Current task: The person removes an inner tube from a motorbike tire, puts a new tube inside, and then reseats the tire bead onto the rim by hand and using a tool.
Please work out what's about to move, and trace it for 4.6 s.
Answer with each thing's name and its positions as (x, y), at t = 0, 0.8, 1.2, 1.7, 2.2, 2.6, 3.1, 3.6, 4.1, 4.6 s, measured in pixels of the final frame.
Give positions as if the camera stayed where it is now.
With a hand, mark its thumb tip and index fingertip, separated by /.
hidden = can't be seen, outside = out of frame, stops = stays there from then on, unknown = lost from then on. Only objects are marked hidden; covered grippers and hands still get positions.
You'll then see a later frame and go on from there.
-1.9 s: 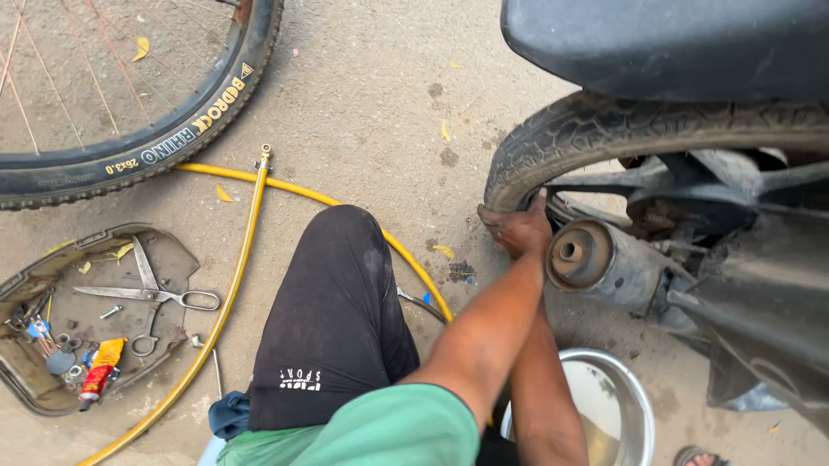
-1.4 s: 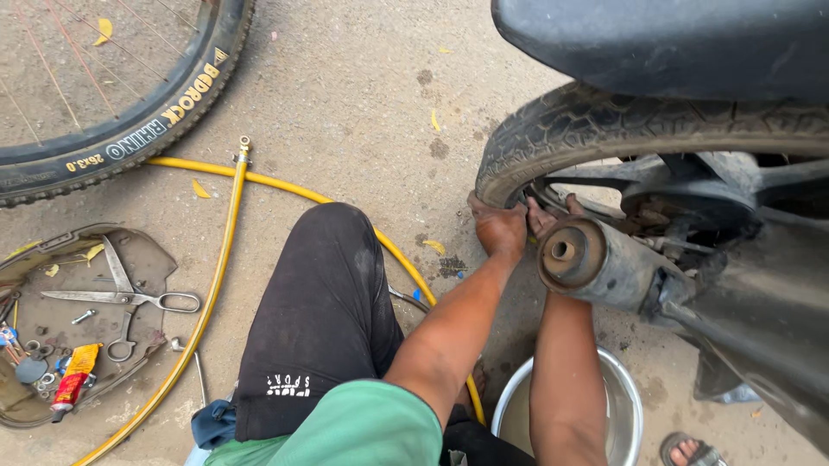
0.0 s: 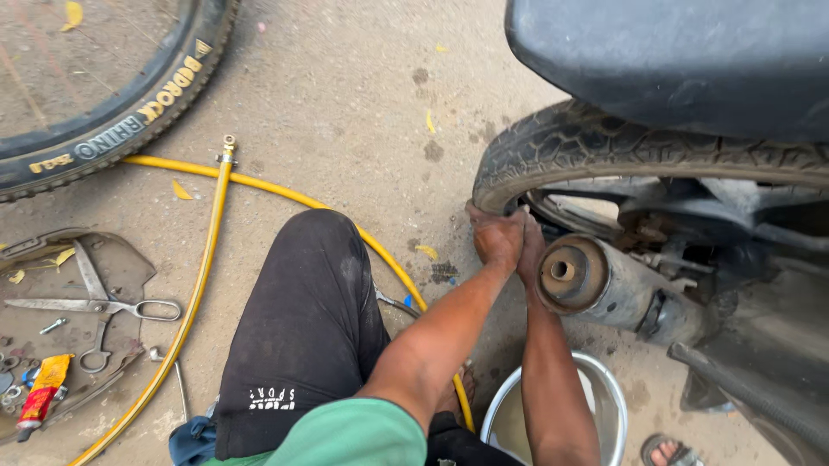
black rubber inner tube: hidden (734, 380) (734, 380) (731, 345) (771, 368) (789, 326) outside outside outside outside
dusty motorbike tire: (583, 145) (669, 182) stops
left hand: (522, 208)/(473, 197) (460, 226)/(456, 181) (404, 212)/(403, 168) (362, 252)/(365, 217) (443, 317)/(445, 286) (462, 308)/(451, 279) (572, 417)/(582, 368) outside/(634, 460) outside/(509, 419) (399, 432)/(430, 357)
right hand: (527, 217)/(520, 206) (487, 285)/(490, 256) (610, 343)/(614, 329) (625, 314)/(624, 311) (695, 342)/(695, 351) (776, 306)/(758, 301) outside outside (642, 430)/(648, 396) (655, 415)/(628, 361)

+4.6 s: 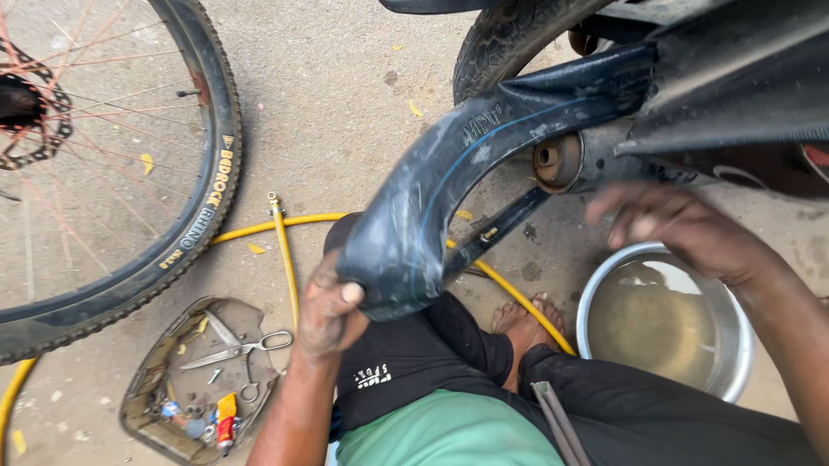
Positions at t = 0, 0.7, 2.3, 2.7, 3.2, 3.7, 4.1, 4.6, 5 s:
black rubber inner tube: (447, 168) (477, 148) (529, 75) (513, 64) (549, 61) (583, 53) (623, 86) (650, 100) (619, 116)
left hand: (352, 294)/(373, 245) (378, 226)/(407, 207) (723, 61)/(734, 48) (730, 41)/(775, 26) (714, 38)/(760, 26) (545, 111)/(586, 85) (551, 194)/(551, 190) (547, 179)/(560, 159) (567, 155)/(576, 136)
right hand: (628, 244)/(599, 211) (562, 177)/(570, 149) (595, 163)/(626, 142) (558, 165)/(585, 128) (620, 161)/(641, 149) (558, 153)/(573, 117) (573, 152)/(586, 122) (586, 152)/(595, 127) (593, 146)/(603, 126)

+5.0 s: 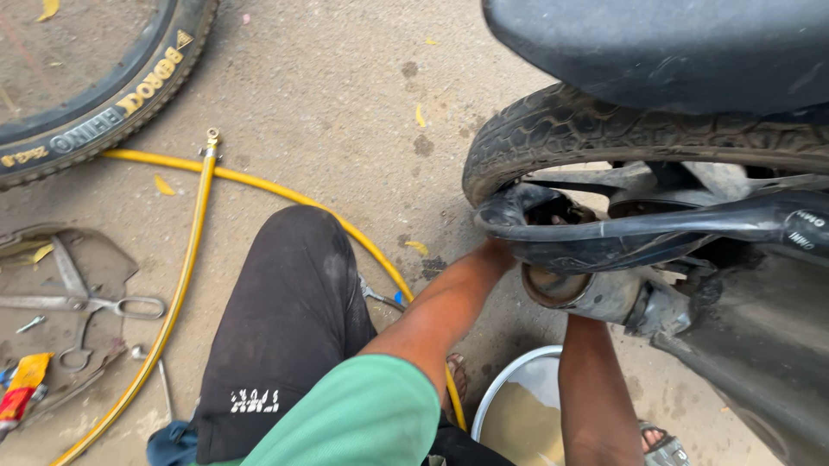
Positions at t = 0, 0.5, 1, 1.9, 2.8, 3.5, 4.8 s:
black rubber inner tube: (628, 236) (603, 244) (603, 244) (603, 243) (580, 253) (560, 252) (588, 222)
left hand: (544, 225)/(559, 211) (548, 233)/(562, 219) (552, 229)/(565, 215) (542, 242)/(550, 231) (545, 241)/(551, 231) (541, 245)/(543, 235) (557, 223)/(559, 213)
right hand: (574, 232)/(588, 216) (553, 229)/(559, 217) (561, 237)/(569, 221) (539, 197)/(552, 189) (540, 221)/(555, 215) (545, 229)/(564, 226) (522, 205)/(550, 189)

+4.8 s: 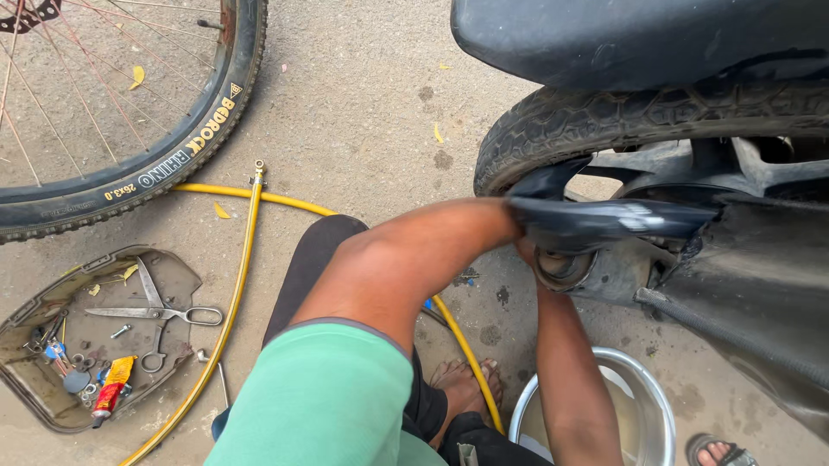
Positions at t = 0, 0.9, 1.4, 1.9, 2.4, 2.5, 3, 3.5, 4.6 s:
black rubber inner tube: (596, 220) (633, 210) (669, 197) (651, 220) (642, 224) (644, 221) (642, 206) (636, 217) (626, 227)
dusty motorbike tire: (576, 123) (576, 123) (576, 123) (576, 123) (576, 123) (576, 123) (576, 123) (566, 140) (560, 145)
left hand: (563, 222)/(565, 213) (542, 263)/(554, 210) (577, 220)/(577, 202) (516, 274)/(517, 264) (533, 263)/(549, 238) (538, 262)/(547, 239) (525, 269)/(540, 229) (517, 236)/(524, 217) (520, 232)/(529, 212)
right hand: (529, 209)/(556, 192) (508, 244)/(513, 230) (542, 259)/(553, 248) (560, 250)/(576, 240) (557, 252)/(576, 239) (544, 256)/(561, 242) (544, 240)/(561, 226) (547, 244)/(565, 233) (523, 225)/(539, 216)

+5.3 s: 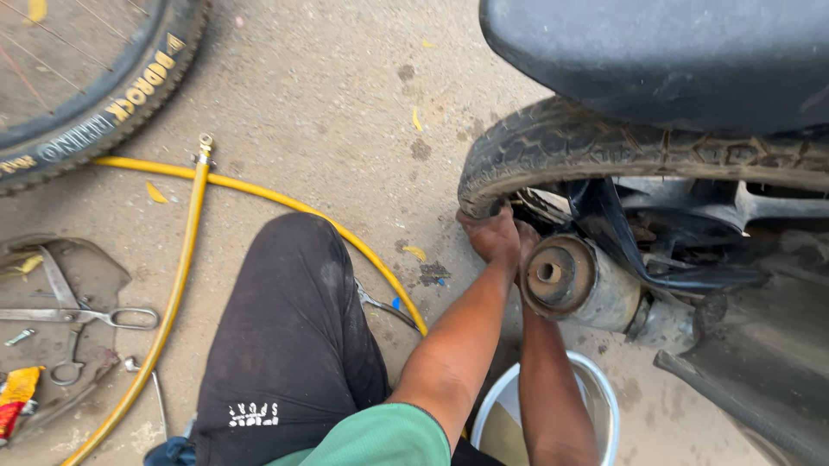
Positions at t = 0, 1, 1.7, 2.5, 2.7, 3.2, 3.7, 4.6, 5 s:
left hand: (509, 202)/(468, 200) (519, 217)/(486, 206) (518, 214)/(490, 204) (512, 212)/(481, 202) (514, 219)/(485, 210) (514, 215)/(484, 204) (508, 214)/(478, 201) (512, 216)/(487, 205) (518, 216)/(502, 226)
right hand: (508, 244)/(527, 227) (525, 210)/(548, 201) (562, 216)/(540, 218) (540, 206)/(513, 210) (568, 202)/(526, 211) (575, 213)/(548, 210) (569, 217)/(550, 208) (579, 229)/(547, 224) (563, 254)/(550, 236)

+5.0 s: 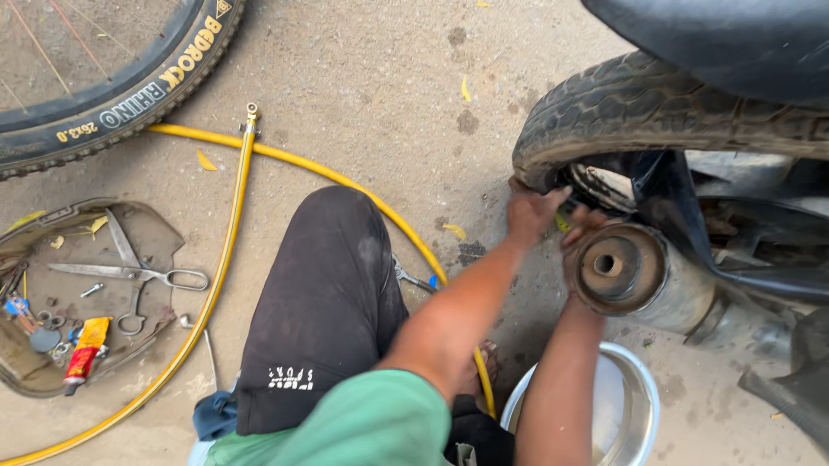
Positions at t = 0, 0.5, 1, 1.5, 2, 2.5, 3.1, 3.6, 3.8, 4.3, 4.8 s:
dusty motorbike tire: (609, 114) (625, 120) stops
left hand: (566, 197)/(547, 207) (332, 225)/(309, 189) (336, 262)/(311, 210) stops
right hand: (614, 240)/(600, 220) (491, 213)/(497, 209) (590, 191)/(588, 191) (600, 179)/(597, 183) (599, 182)/(598, 197) (599, 178)/(595, 184) (599, 176)/(593, 182) (600, 181)/(596, 186) (623, 192)/(610, 188) (611, 199)/(620, 190) (580, 210)/(592, 193)

